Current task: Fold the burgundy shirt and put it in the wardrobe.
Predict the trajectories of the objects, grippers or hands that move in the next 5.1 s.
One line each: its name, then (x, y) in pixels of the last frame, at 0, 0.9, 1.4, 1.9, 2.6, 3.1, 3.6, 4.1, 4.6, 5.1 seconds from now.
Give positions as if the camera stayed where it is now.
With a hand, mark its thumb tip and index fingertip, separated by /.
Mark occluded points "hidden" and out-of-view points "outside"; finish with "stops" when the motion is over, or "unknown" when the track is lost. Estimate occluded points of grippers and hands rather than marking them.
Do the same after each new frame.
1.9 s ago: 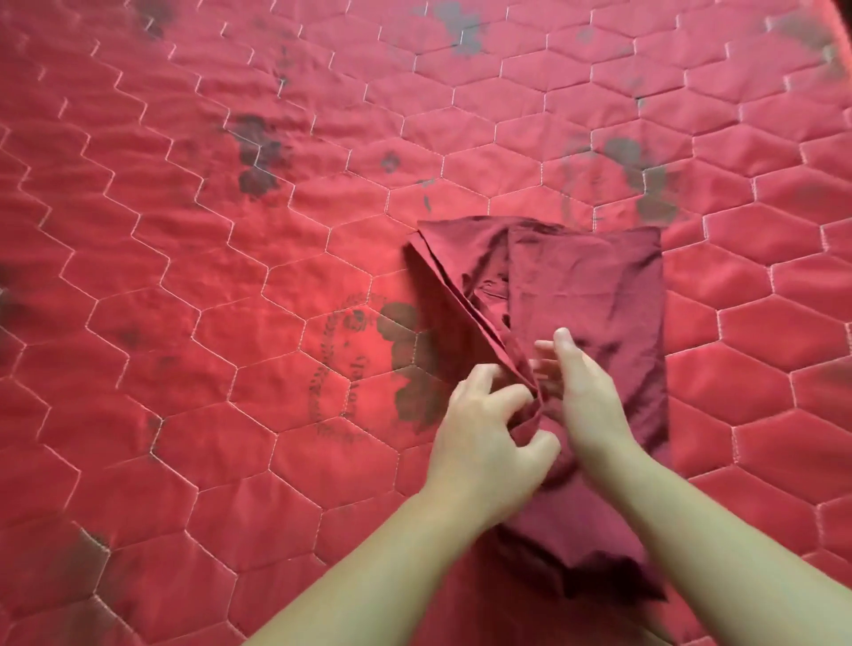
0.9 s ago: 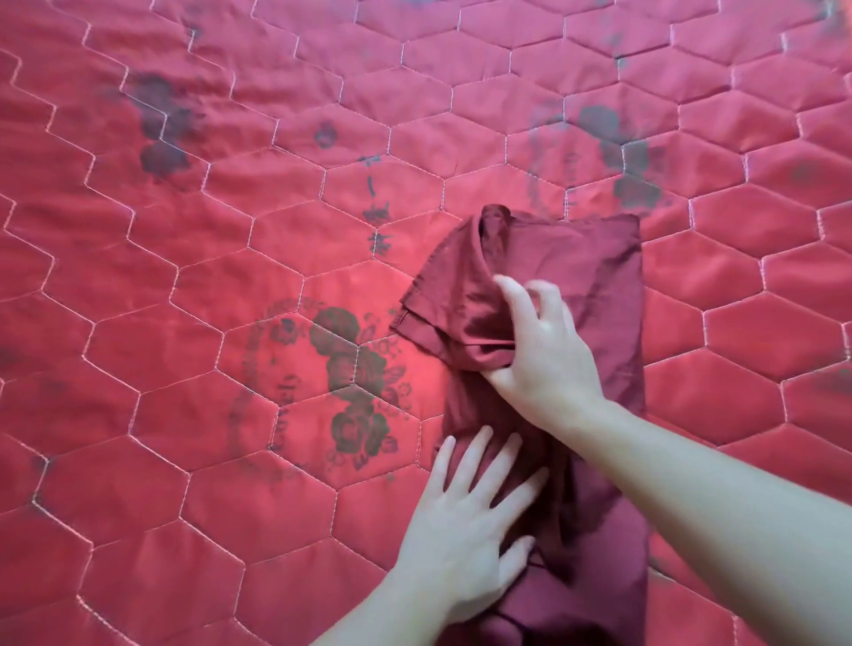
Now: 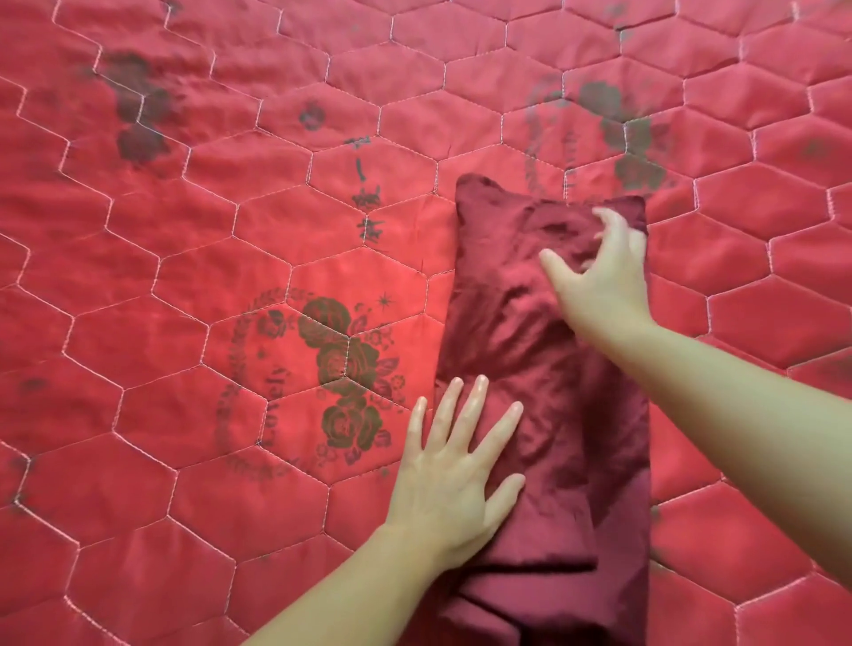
burgundy shirt: (549, 406) (555, 437) (590, 590) (566, 503) (577, 517) (580, 523) (553, 510) (552, 498) (548, 486) (557, 522)
left hand: (513, 478)/(511, 406) outside/(505, 573) outside (533, 437)/(524, 428) (572, 426)/(600, 434) (561, 469)/(570, 445) (501, 466)/(500, 465) (506, 487)/(465, 396) (506, 598)/(526, 495) (478, 454)/(501, 470)
right hand: (547, 252)/(584, 220) outside/(545, 608) unknown

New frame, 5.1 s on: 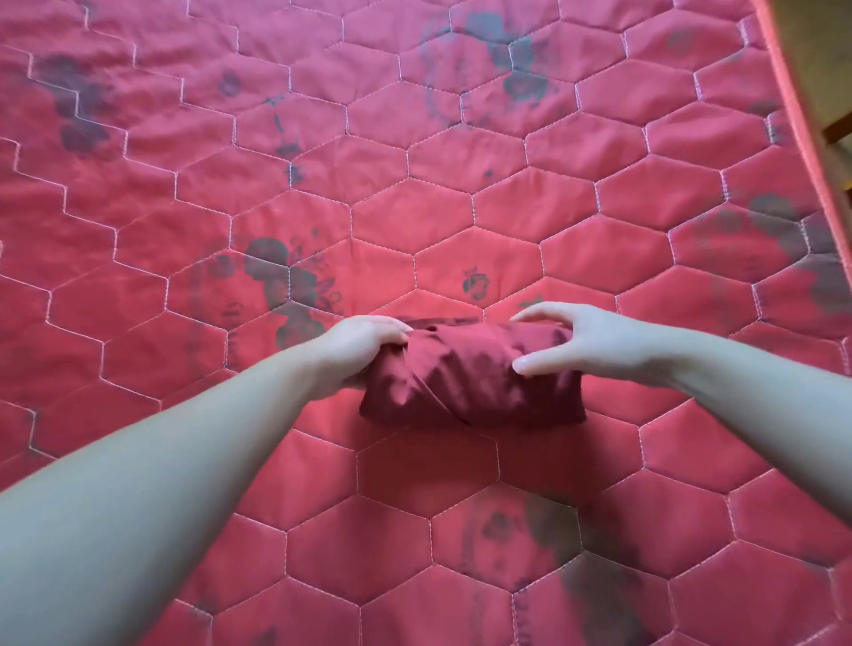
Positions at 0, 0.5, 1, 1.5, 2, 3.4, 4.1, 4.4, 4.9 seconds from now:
burgundy shirt: (473, 376) (471, 355) (467, 347) (465, 362) (462, 379) hidden hidden hidden hidden
left hand: (407, 340)/(424, 345) (392, 297)/(389, 338) (459, 360)/(451, 315) (408, 333)/(367, 360) (384, 337)/(385, 384) unknown
right hand: (510, 366)/(504, 334) (538, 297)/(531, 315) (475, 357)/(473, 314) (511, 335)/(567, 340) (519, 332)/(515, 362) unknown

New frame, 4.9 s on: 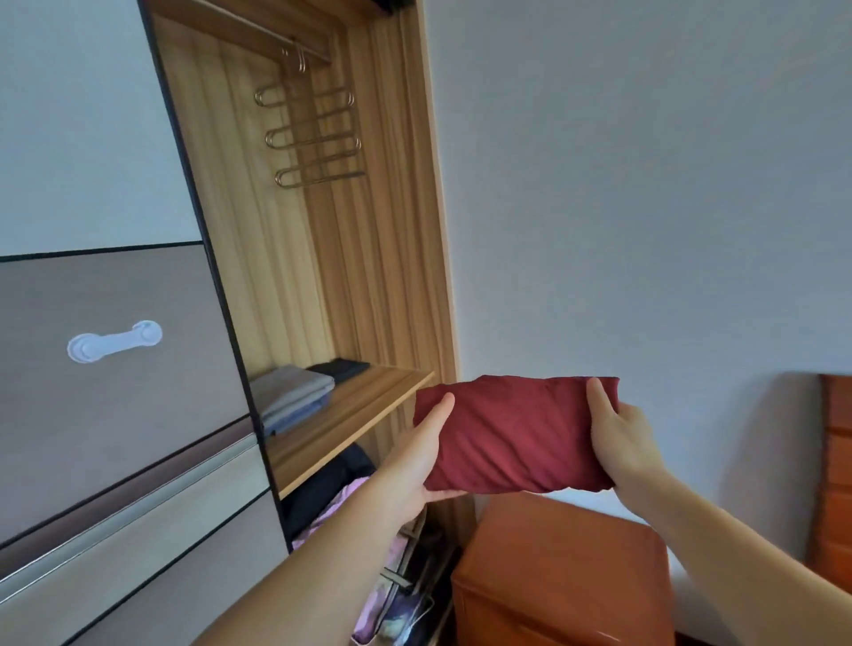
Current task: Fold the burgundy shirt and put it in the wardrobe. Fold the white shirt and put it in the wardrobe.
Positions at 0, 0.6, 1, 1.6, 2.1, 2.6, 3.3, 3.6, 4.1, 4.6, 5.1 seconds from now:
burgundy shirt: (516, 434) (419, 395) (388, 383) (304, 376) (274, 385) (279, 388) (296, 364) (296, 364) (296, 364) (296, 364) hidden
left hand: (461, 394)/(455, 422) (369, 372)/(377, 397) (347, 368)/(349, 385) (265, 366)/(277, 378) (231, 387)/(245, 394) (240, 388)/(248, 396) (284, 351)/(283, 346) (306, 334)/(302, 328) (361, 329)/(363, 322) (473, 346)/(478, 336) (837, 475)/outside
right hand: (591, 382)/(573, 423) (453, 358)/(450, 377) (410, 356)/(414, 369) (325, 350)/(325, 363) (292, 357)/(291, 369) (295, 366)/(300, 373) (318, 334)/(320, 337) (343, 315)/(342, 314) (402, 316)/(405, 312) (531, 342)/(539, 331) outside

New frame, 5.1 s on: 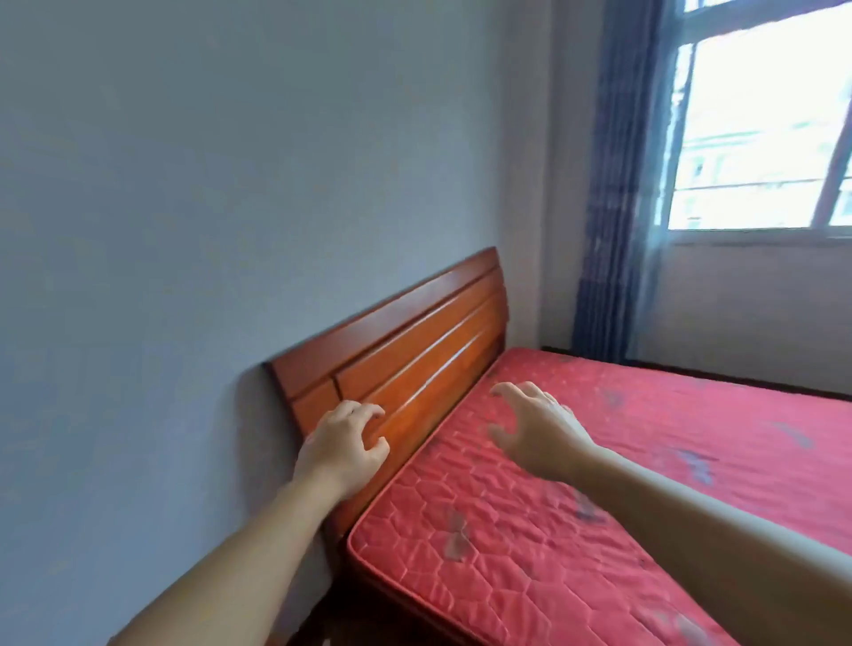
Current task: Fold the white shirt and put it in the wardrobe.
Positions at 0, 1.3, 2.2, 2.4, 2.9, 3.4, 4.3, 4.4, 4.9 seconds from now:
left hand: (383, 435)/(383, 410) outside unknown

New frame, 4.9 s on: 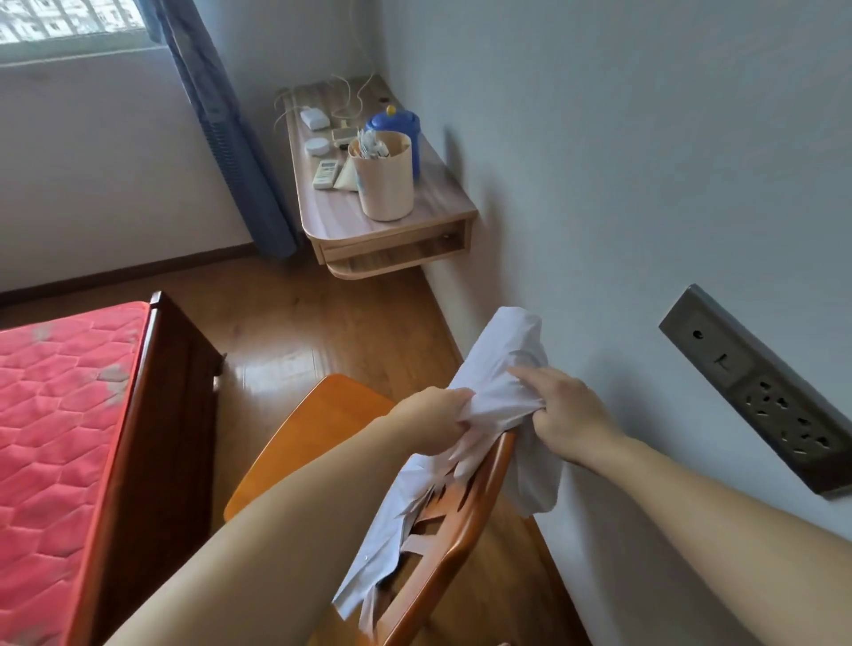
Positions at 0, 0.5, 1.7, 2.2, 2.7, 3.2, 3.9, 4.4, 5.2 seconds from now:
white shirt: (473, 426) (468, 378) (316, 334) (296, 328) (207, 357) (161, 410) outside hidden hidden
left hand: (467, 421)/(466, 411) (380, 199)/(405, 203) (126, 73)/(132, 98) (133, 245)/(178, 235) outside outside unknown
right hand: (539, 401)/(506, 364) (450, 299)/(464, 297) (229, 292)/(249, 248) outside (116, 350)/(162, 408) (129, 50)/(112, 108) unknown

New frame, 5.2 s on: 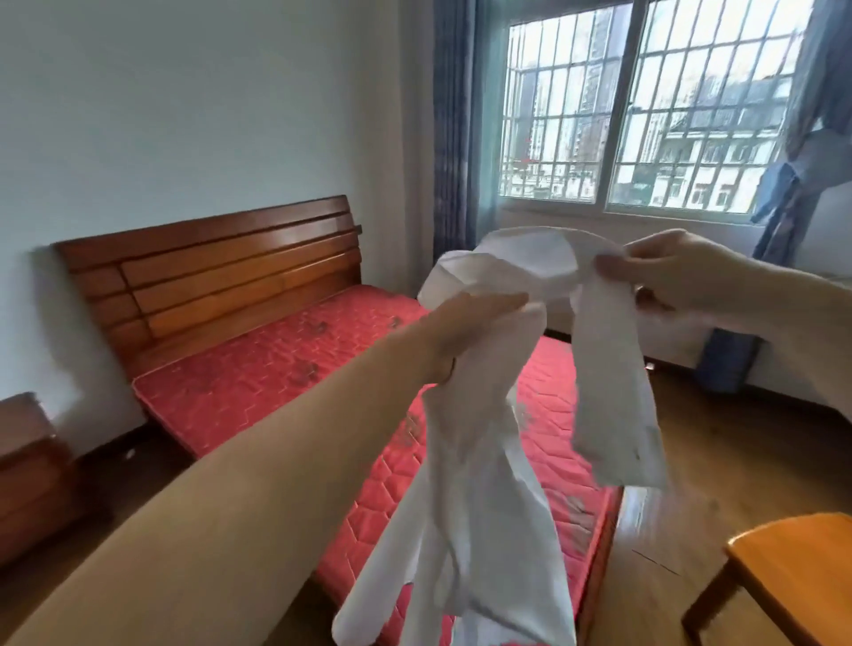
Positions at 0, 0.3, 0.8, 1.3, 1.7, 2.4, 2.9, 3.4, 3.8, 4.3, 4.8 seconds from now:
white shirt: (486, 433) (425, 372) (373, 285) (343, 273) (349, 283) (289, 288) (340, 312) (404, 377) (405, 416) (399, 413) (398, 419)
left hand: (527, 304)/(525, 312) (422, 260)/(431, 257) (377, 222)/(378, 237) (369, 213)/(354, 217) (360, 228)/(352, 238) (262, 266)/(275, 262) (329, 268)/(336, 269) (397, 369)/(409, 362) (350, 449)/(366, 426) (336, 444)/(339, 441) (320, 447)/(339, 442)
right hand: (585, 257)/(599, 293) (451, 261)/(457, 260) (431, 237)/(426, 242) (378, 235)/(381, 235) (414, 271)/(406, 280) (347, 300)/(358, 290) (395, 284)/(407, 294) (419, 368)/(432, 358) (373, 463)/(393, 463) (391, 472)/(402, 467) (362, 481)/(386, 472)

